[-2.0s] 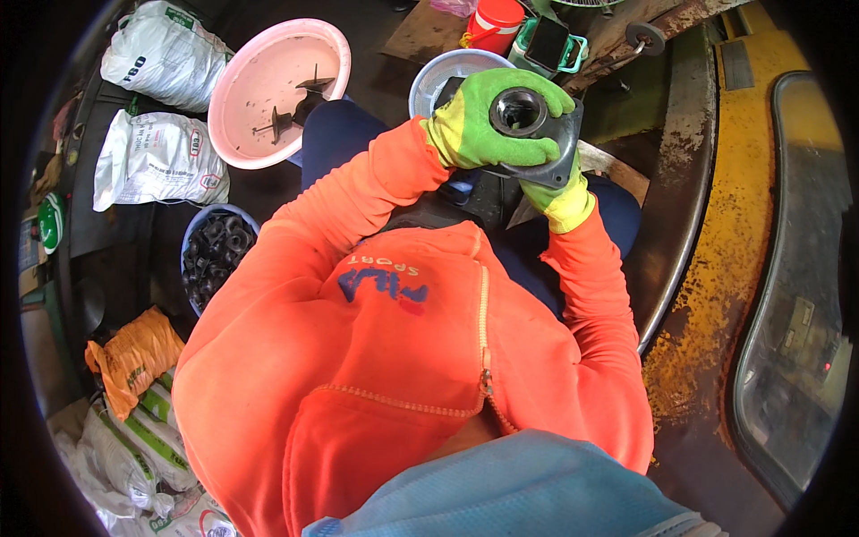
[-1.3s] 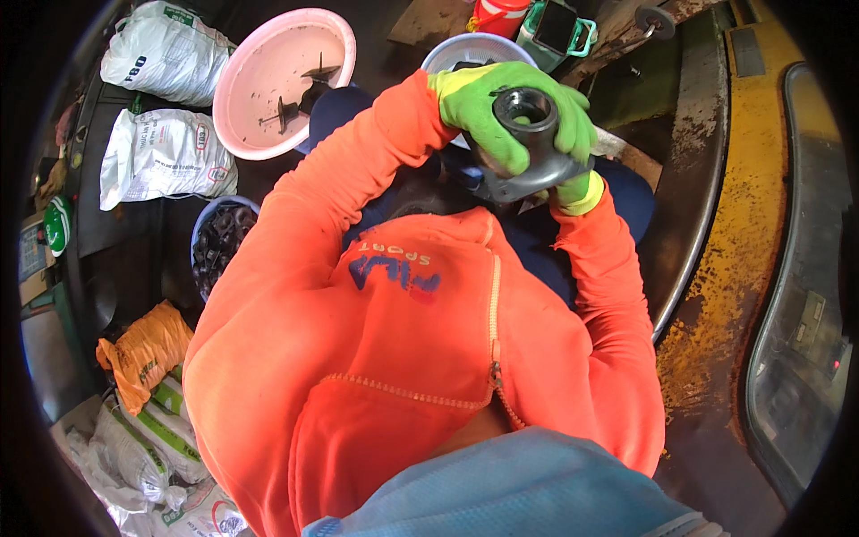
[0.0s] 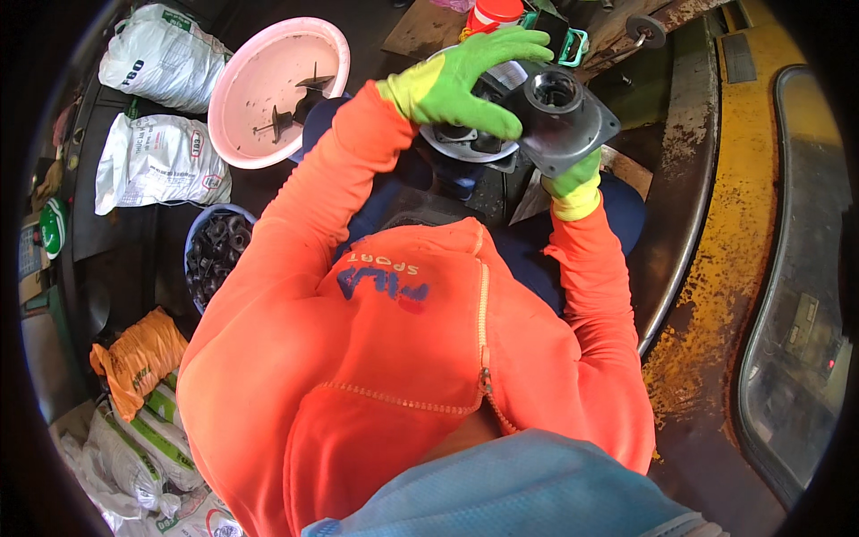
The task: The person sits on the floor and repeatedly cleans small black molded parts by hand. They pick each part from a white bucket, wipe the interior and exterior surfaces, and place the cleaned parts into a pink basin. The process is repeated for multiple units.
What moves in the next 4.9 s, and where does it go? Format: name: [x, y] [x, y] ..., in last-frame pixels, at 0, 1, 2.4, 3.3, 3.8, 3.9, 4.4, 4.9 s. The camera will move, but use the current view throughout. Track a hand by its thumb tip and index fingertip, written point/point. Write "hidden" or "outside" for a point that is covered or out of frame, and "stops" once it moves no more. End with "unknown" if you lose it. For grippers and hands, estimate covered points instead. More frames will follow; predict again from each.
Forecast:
black molded horn part: [561, 118] [508, 195] [489, 110] [478, 114] [462, 108] [458, 105] [474, 88] [494, 99]
small black-handled trimming knife: hidden hidden [529, 155] [549, 110] [511, 112] [507, 114] [505, 113] [522, 156]
left hand: [524, 128]/[552, 57] [487, 224]/[539, 206] [484, 122]/[541, 107] [456, 70]/[512, 84] [443, 56]/[493, 72] [439, 55]/[489, 65] [459, 82]/[489, 27] [489, 138]/[507, 54]
right hand: [496, 136]/[526, 78] [473, 207]/[478, 153] [544, 145]/[518, 177] [547, 95]/[551, 79] [515, 125]/[511, 102] [511, 126]/[506, 104] [505, 124]/[495, 108] [528, 132]/[489, 147]

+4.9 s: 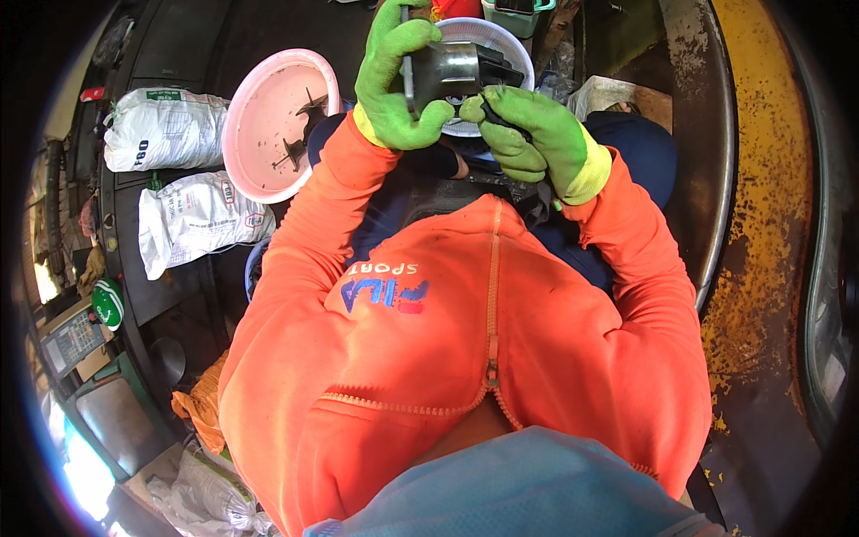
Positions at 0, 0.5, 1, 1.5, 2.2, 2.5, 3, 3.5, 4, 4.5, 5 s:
black molded horn part: [440, 72] [459, 86] [435, 96] [425, 94] [420, 71] [430, 79] [391, 58] [224, 140] [341, 272] hidden hidden
small black-handled trimming knife: [502, 118] [524, 82] [483, 79] [481, 86] [474, 91] [483, 116] [561, 65] [546, 83] [556, 98] [544, 103] [532, 44]
left hand: [458, 111]/[427, 23] [382, 80]/[460, 28] [403, 58]/[459, 42] [394, 66]/[453, 29] [426, 96]/outside [453, 119]/[429, 12] [351, 51]/[372, 1] [237, 157]/[212, 151] [349, 272]/[342, 274] [336, 288]/[337, 287] [299, 191]/[300, 190]
right hand: [498, 91]/[465, 120] [504, 85]/[485, 58] [496, 81]/[483, 62] [487, 102]/[475, 78] [478, 102]/[463, 92] [479, 103]/[458, 113] [567, 34]/[538, 31] [536, 48]/[515, 58] [541, 61]/[530, 74] [530, 69]/[520, 75] [530, 43]/[525, 37]

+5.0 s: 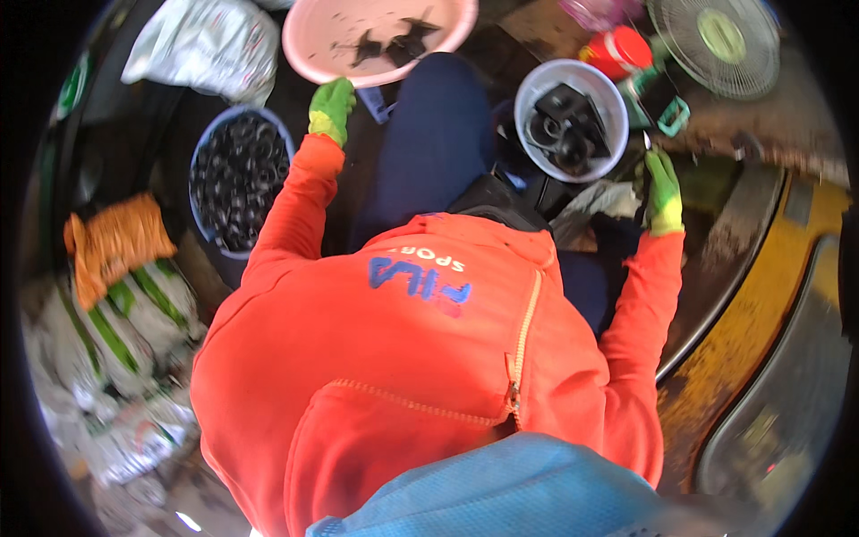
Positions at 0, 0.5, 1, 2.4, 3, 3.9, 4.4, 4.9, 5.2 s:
black molded horn part: hidden [546, 130] [607, 115] [628, 188] [665, 190] [669, 178] [660, 188] [664, 181] [667, 183]
small black-handled trimming knife: [648, 154] [635, 169] [634, 163] hidden hidden hidden hidden hidden hidden
left hand: [351, 88]/[352, 88] [544, 142]/[531, 123] [613, 138]/[614, 96] [635, 211]/[667, 201] [677, 220]/[699, 184] [656, 179]/[688, 140] [682, 216]/[698, 179] [682, 207]/[690, 169] [688, 207]/[692, 164]
right hand: [651, 155]/[646, 143] [637, 177]/[637, 164] [635, 172]/[634, 158] [615, 190]/[629, 150] [641, 172]/[666, 145] [625, 163]/[662, 137] [637, 171]/[653, 153] [652, 176]/[665, 155] [645, 168]/[657, 149]

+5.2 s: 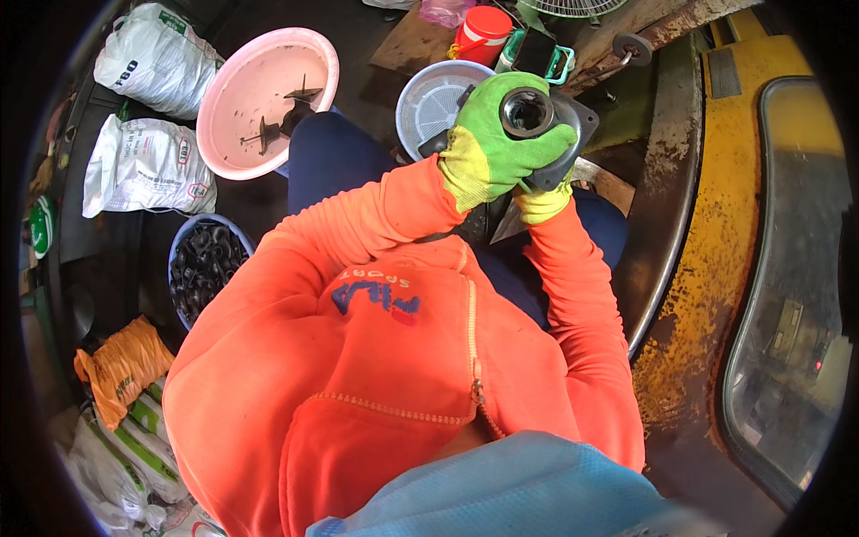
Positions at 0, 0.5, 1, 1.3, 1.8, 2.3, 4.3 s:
black molded horn part: [540, 129] [532, 134] [497, 163] [500, 154] [536, 135] [521, 157] [495, 87]
left hand: [561, 139]/[543, 94] [551, 147]/[544, 106] [493, 188]/[529, 161] [476, 178]/[548, 158] [550, 150]/[547, 104] [519, 179]/[542, 147] [527, 129]/[537, 113]
right hand: [500, 127]/[505, 102] [492, 147]/[495, 118] [466, 199]/[468, 134] [469, 175]/[482, 115] [505, 121]/[512, 96] [483, 185]/[489, 134] [524, 151]/[491, 151]

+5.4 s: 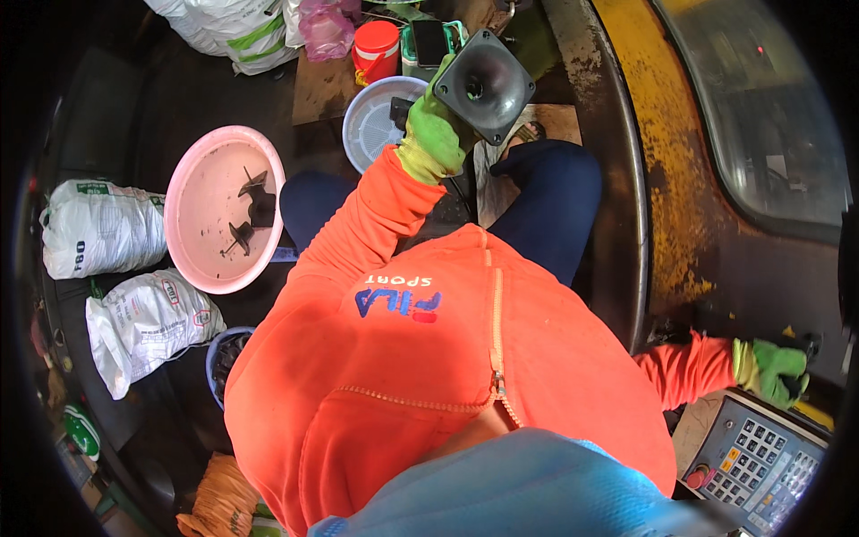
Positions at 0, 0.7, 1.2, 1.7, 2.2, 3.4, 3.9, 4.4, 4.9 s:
black molded horn part: [483, 87] [487, 102] [448, 128] [468, 132] [530, 135] [265, 161] [407, 161] [401, 172] [395, 190]
black molded horn part: hidden hidden hidden hidden [544, 67] [232, 212] stops
small black-handled trimming knife: hidden hidden hidden [831, 230] [596, 132] [696, 107] [725, 125] [755, 226] [760, 239]
yellow sliding machine door with window: [758, 107] outside outside outside outside outside [731, 23] [788, 85] [788, 85]
left hand: [490, 106]/[484, 70] [491, 70]/[503, 73] [448, 92]/[462, 94] [475, 84]/[482, 98] [556, 78]/[569, 99] [240, 164]/[245, 154] [416, 151]/[422, 136] [414, 164]/[418, 152] [404, 178]/[407, 167]
right hand: [800, 333]/[805, 333] [839, 229]/[832, 232] [808, 185]/[810, 197] [830, 212]/[828, 216] [626, 111]/[609, 81] [719, 69]/[711, 59] [765, 110]/[761, 88] [799, 242]/[795, 207] [800, 259]/[809, 223]

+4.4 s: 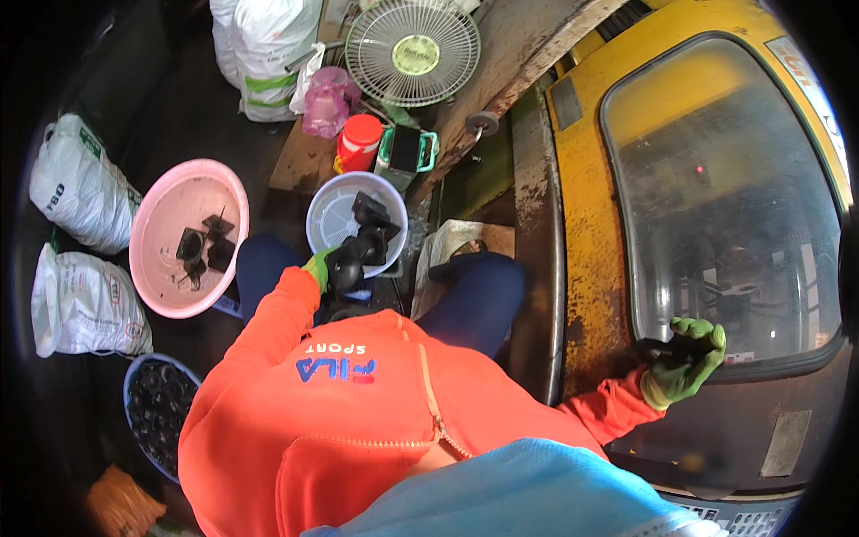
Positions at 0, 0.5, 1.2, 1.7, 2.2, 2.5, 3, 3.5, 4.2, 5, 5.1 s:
black molded horn part: [345, 268] [336, 283] [337, 282] [338, 282] [338, 279] [338, 279] [349, 210] [401, 155] [414, 202] [420, 190] [420, 193]
small black-handled trimming knife: [671, 350] [676, 362] [672, 351] [672, 350] [673, 349] [673, 350] [678, 350] [585, 287] [443, 208] hidden hidden
left hand: [358, 264]/[365, 254] [347, 275]/[352, 265] [350, 274]/[354, 265] [348, 275]/[352, 266] [345, 277]/[348, 268] [350, 274]/[352, 264] [382, 210]/[375, 200] [426, 166]/[424, 145] [417, 213]/[427, 173] stops
right hand: [719, 358]/[717, 326] [722, 372]/[734, 337] [716, 358]/[727, 324] [717, 358]/[728, 323] [718, 357]/[729, 321] [718, 356]/[730, 322] [727, 359]/[739, 324] [530, 189]/[521, 177] [435, 184]/[419, 183] [396, 199]/[407, 169] [390, 205]/[404, 170]

